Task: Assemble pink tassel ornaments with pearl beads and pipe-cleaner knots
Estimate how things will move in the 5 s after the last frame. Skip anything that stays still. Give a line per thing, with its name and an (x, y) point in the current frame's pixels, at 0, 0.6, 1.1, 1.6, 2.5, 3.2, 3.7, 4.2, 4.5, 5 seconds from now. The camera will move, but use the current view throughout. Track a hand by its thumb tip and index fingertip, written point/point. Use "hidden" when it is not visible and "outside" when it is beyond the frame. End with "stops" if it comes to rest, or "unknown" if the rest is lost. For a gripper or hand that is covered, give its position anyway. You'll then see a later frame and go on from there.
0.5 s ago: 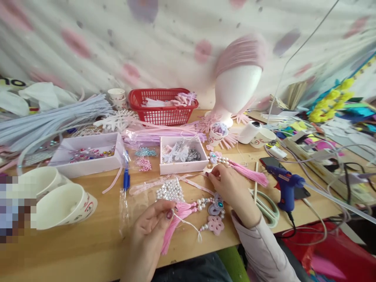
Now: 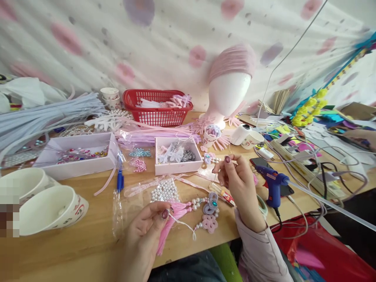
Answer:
pink tassel ornament with pearls and white cord: (194, 210) (190, 211) (189, 201) (190, 193) (189, 192) stops
thin metal threading wire: (230, 161) (210, 183) (210, 209) (205, 203) (205, 203) (205, 203) (205, 203) (206, 204) (203, 202) (200, 197)
left hand: (169, 209)/(166, 207) (169, 208)/(167, 208) (175, 216)/(170, 218) (173, 228)/(173, 217) (176, 225)/(176, 220) (178, 226)/(175, 212) (173, 224)/(173, 215) (169, 225)/(169, 215) (167, 225)/(167, 216) (167, 225)/(164, 216)
right hand: (223, 158)/(223, 166) (202, 183)/(199, 186) (199, 209)/(200, 208) (196, 212)/(194, 204) (194, 212)/(191, 203) (190, 209)/(190, 202) (194, 208)/(194, 200) (196, 208)/(196, 200) (190, 209)/(190, 202) (186, 206)/(186, 199)

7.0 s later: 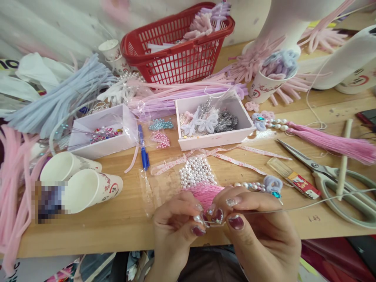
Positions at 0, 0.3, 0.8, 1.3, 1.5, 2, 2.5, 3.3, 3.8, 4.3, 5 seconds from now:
thin metal threading wire: (270, 211) (272, 215) (271, 214) (267, 213) (268, 213) (272, 216) (276, 216) (278, 213) (284, 215) (284, 218) (282, 217)
left hand: (200, 228)/(196, 216) (200, 228)/(196, 218) (198, 219)/(197, 213) (192, 216)/(198, 211) (196, 220)/(198, 213) (198, 221)/(199, 213) (205, 230)/(198, 217) (219, 223)/(212, 216) (221, 223)/(217, 218) (224, 225)/(216, 219) (221, 226)/(216, 221)
right hand: (233, 215)/(234, 211) (234, 213)/(235, 210) (233, 214)/(235, 210) (230, 213)/(229, 209) (230, 212)/(232, 209) (234, 214)/(236, 210) (237, 217)/(242, 213) (240, 213)/(243, 211) (241, 211)/(245, 211) (244, 213)/(248, 211) (245, 215)/(248, 211)

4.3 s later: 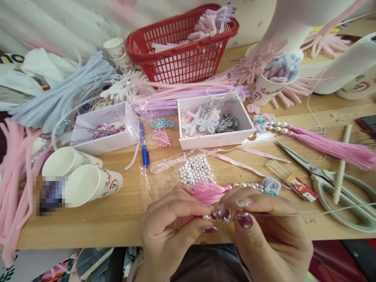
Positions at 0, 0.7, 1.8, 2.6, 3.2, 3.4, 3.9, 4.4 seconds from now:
pink tassel ornament with pearls and white cord: (230, 189) (230, 189) (231, 191) (235, 202) (232, 205) (232, 205) (238, 221) (239, 238)
thin metal threading wire: (279, 216) (277, 216) (275, 222) (283, 223) (291, 228) (291, 228) (308, 227) outside
left hand: (221, 222)/(214, 217) (218, 223)/(214, 219) (221, 215)/(214, 218) (218, 222)/(212, 226) (227, 226)/(223, 233) (233, 233)/(223, 238) (196, 208)/(199, 226) (211, 237)/(207, 244)
right hand: (242, 211)/(245, 209) (242, 213)/(246, 210) (226, 211)/(229, 211) (241, 215)/(245, 215) (236, 218)/(242, 220) (237, 219)/(238, 219) (270, 224)/(260, 213) (263, 258)/(266, 258)

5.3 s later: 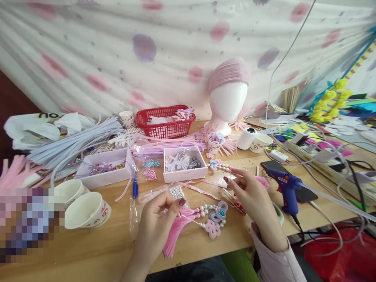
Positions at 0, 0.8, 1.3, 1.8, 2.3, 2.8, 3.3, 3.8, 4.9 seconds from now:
pink tassel ornament with pearls and white cord: (199, 217) (201, 244) (194, 239) (183, 228) (181, 225) stops
clear plastic bag of white pearls: (169, 195) (169, 195) (169, 195) (169, 195) (164, 203) (164, 204) (165, 204) (169, 202) (168, 205)
left hand: (183, 197)/(173, 218) (181, 156)/(172, 178) (197, 181)/(189, 198) (172, 202)/(170, 222) (142, 216)/(143, 209) (145, 212)/(151, 208) (152, 210)/(155, 216) (162, 212)/(170, 199) (143, 219)/(150, 219)
right hand: (227, 177)/(229, 171) (204, 206)/(204, 208) (202, 211)/(199, 191) (186, 215)/(191, 224) (181, 197)/(182, 203) (182, 195)/(181, 202) (182, 196)/(179, 201) (180, 196)/(180, 202) (179, 197)/(178, 199)

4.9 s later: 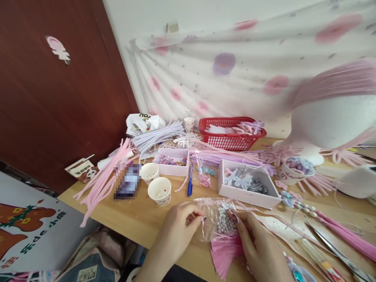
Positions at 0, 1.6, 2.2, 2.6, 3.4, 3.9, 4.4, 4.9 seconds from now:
pink tassel ornament with pearls and white cord: (236, 251) (250, 252) (251, 250) (264, 245) (264, 244) (264, 247) stops
single white pearl bead: hidden hidden (238, 230) (240, 233) (242, 232) (244, 238) (248, 242) (248, 246)
right hand: (236, 218)/(231, 219) (300, 228)/(290, 238) (262, 245)/(255, 253) (251, 246)/(244, 253) (248, 248)/(239, 249) (251, 256)/(245, 251) (257, 262)/(244, 253) (260, 264)/(246, 251)

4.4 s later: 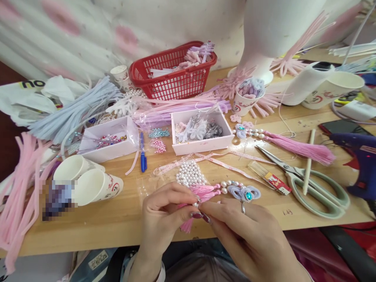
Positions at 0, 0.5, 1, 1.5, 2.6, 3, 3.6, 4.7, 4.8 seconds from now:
pink tassel ornament with pearls and white cord: (219, 191) (220, 189) (219, 195) (216, 193) (217, 194) (212, 192) (214, 186) stops
thin metal threading wire: hidden hidden hidden (270, 140) (261, 154) (233, 185) (239, 202) (243, 201) (243, 201)
single white pearl bead: (197, 204) (200, 204) (193, 199) (188, 203) (187, 202) (186, 203) (193, 200) (197, 200) (198, 200)
left hand: (201, 209)/(196, 203) (199, 200)/(207, 198) (192, 195)/(195, 195) (188, 202)/(189, 199) (184, 200)/(190, 199) (187, 202)/(191, 203) (193, 201)/(194, 198) (200, 200)/(196, 198) (198, 198)/(196, 199)
right hand: (210, 215)/(196, 214) (214, 212)/(200, 208) (249, 177)/(243, 178) (255, 149)/(253, 158) (251, 158)/(256, 162) (234, 176)/(237, 180) (219, 200)/(223, 202) unknown

